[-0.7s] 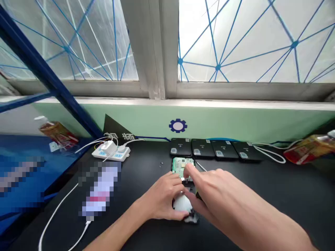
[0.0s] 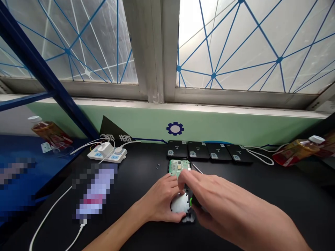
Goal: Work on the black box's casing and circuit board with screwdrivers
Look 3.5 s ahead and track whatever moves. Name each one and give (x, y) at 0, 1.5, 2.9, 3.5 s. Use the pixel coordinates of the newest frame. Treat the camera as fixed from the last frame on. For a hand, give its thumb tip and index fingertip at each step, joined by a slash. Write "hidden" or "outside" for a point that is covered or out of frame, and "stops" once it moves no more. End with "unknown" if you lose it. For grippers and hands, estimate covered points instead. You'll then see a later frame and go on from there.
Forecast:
green and black screwdriver: (193, 200) (194, 201) (198, 198) (203, 196)
right hand: (201, 201)/(185, 189) (199, 200)/(190, 204) (211, 205)/(188, 195) (207, 197)/(197, 191)

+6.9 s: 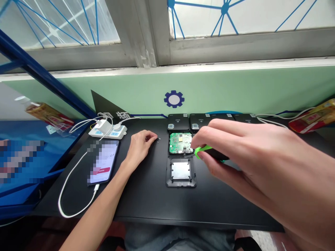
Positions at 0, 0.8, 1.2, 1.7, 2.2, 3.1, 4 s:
green and black screwdriver: hidden (207, 154) (201, 151) (182, 150) stops
left hand: (156, 137)/(157, 138) (155, 135)/(155, 137) (151, 129)/(148, 138) (160, 136)/(159, 138) (177, 184)/(172, 164) (177, 178)/(173, 169) (178, 178)/(173, 170)

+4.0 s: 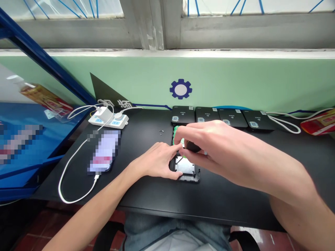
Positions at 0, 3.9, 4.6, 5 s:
green and black screwdriver: (189, 146) (175, 148) (181, 155) (184, 151)
right hand: (185, 150)/(200, 157) (170, 155)/(173, 153) (176, 155)/(185, 156) (176, 152)/(180, 150)

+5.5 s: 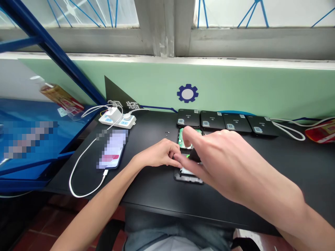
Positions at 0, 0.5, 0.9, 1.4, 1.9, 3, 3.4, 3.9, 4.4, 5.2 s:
green and black screwdriver: (192, 156) (193, 158) (193, 157) (195, 156) (200, 154) (228, 133) (227, 133) (224, 134) (222, 136) (223, 138)
left hand: (182, 167)/(178, 166) (183, 167)/(180, 166) (182, 167)/(180, 165) (182, 168)/(179, 166) (183, 168)/(180, 167) (166, 127)/(164, 126) (164, 127)/(164, 127) (164, 128)/(166, 129) (166, 128)/(166, 130) (158, 130)/(166, 129)
right hand: (189, 155)/(192, 153) (187, 156)/(189, 151) (191, 157)/(188, 154) (192, 158)/(192, 156) (196, 156)/(198, 161) (228, 134)/(227, 133) (229, 131)/(227, 130) (225, 136)/(222, 133) stops

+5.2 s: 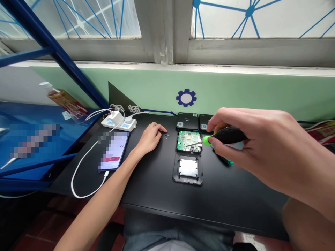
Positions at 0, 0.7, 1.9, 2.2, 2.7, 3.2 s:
left hand: (158, 133)/(166, 132) (158, 132)/(166, 133) (143, 135)/(136, 131) (143, 135)/(135, 131) (147, 135)/(139, 130) (144, 133)/(138, 129)
right hand: (220, 138)/(213, 136) (217, 139)/(212, 136) (214, 143)/(211, 137) stops

